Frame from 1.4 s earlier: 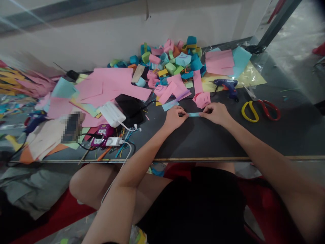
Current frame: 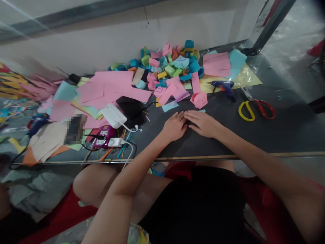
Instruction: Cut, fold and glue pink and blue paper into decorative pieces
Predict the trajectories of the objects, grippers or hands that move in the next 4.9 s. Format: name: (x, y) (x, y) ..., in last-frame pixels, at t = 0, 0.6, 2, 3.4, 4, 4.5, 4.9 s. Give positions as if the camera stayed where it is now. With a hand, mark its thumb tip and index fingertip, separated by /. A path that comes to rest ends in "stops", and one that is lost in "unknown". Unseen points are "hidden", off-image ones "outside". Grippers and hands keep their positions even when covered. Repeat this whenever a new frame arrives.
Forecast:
light blue paper strip: (192, 114) (192, 114) (190, 114) (190, 114) (190, 104) stops
left hand: (184, 124)/(188, 115) (187, 116)/(187, 117) (181, 112)/(178, 112) (184, 121)/(180, 116) (188, 96)/(188, 97) (189, 100)/(190, 100) (189, 103)/(191, 100)
right hand: (190, 123)/(185, 116) (197, 116)/(196, 116) (195, 111)/(203, 111) (199, 116)/(198, 113) (186, 103)/(188, 109) (182, 109)/(186, 112) (183, 108)/(186, 111)

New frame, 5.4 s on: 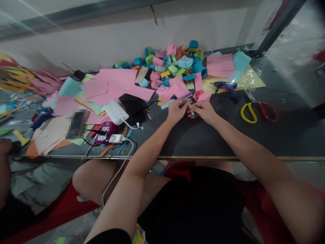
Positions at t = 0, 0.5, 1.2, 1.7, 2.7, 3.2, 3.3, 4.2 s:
light blue paper strip: (191, 107) (191, 107) (190, 109) (189, 105) (188, 107) (186, 106) (184, 104) (187, 104)
left hand: (188, 102)/(191, 101) (189, 103)/(190, 103) (185, 105)/(192, 100) (186, 103)/(189, 106) (189, 101)/(189, 106) (185, 97)/(186, 102) (183, 95)/(184, 101) (187, 96)/(188, 101)
right hand: (185, 106)/(187, 110) (184, 107)/(187, 110) (184, 108)/(187, 111) (184, 107)/(188, 113) (183, 108)/(188, 115) (184, 112)/(187, 114) (184, 113)/(186, 115) (184, 108)/(186, 112)

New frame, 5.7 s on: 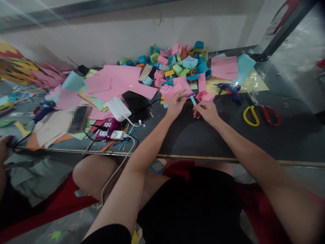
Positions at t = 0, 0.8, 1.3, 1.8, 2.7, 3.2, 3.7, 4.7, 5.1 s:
light blue paper strip: (193, 100) (190, 104) (194, 105) (197, 111) (199, 109) (197, 105) (195, 101) stops
left hand: (186, 96)/(188, 92) (189, 98)/(190, 97) (191, 100)/(192, 98) (192, 102)/(193, 99) (195, 106)/(199, 99) (195, 106)/(197, 103) (194, 100)/(193, 102) stops
right hand: (190, 105)/(194, 110) (192, 99)/(193, 106) (190, 105)/(192, 109) (189, 104)/(192, 109) (192, 99)/(192, 104) (193, 99)/(192, 105) (192, 102)/(191, 100) stops

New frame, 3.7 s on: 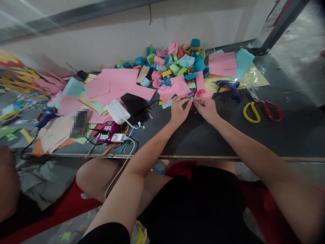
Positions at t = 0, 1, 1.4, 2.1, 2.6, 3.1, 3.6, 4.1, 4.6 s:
light blue paper strip: (193, 100) (193, 100) (193, 101) (195, 101) (193, 102) (196, 106) (198, 111) stops
right hand: (190, 101)/(189, 99) (189, 101)/(189, 101) (191, 102)/(190, 102) (192, 103)/(192, 105) stops

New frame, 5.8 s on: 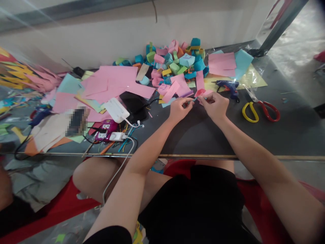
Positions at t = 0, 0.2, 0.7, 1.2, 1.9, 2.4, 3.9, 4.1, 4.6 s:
light blue paper strip: (197, 99) (196, 100) (196, 102) (193, 104) (194, 103) (194, 101) (195, 102) (194, 101) (195, 98)
right hand: (200, 96)/(202, 100) (197, 99)/(198, 101) (197, 98)/(195, 99) (191, 104)/(191, 101) (195, 99)/(194, 102) (195, 98)/(197, 102) (195, 96)/(196, 102) (195, 96)/(197, 103) (197, 96)/(196, 99)

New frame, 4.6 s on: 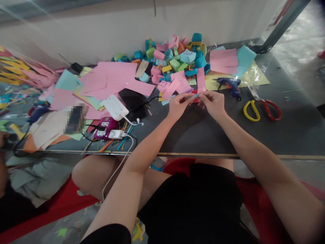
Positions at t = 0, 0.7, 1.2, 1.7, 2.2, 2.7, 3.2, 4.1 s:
right hand: (197, 93)/(197, 96) (196, 96)/(193, 96) (196, 97)/(194, 99) (197, 95)/(196, 101) (197, 96)/(198, 99) (197, 95)/(199, 100) (195, 97)/(197, 101) (195, 100)/(197, 102)

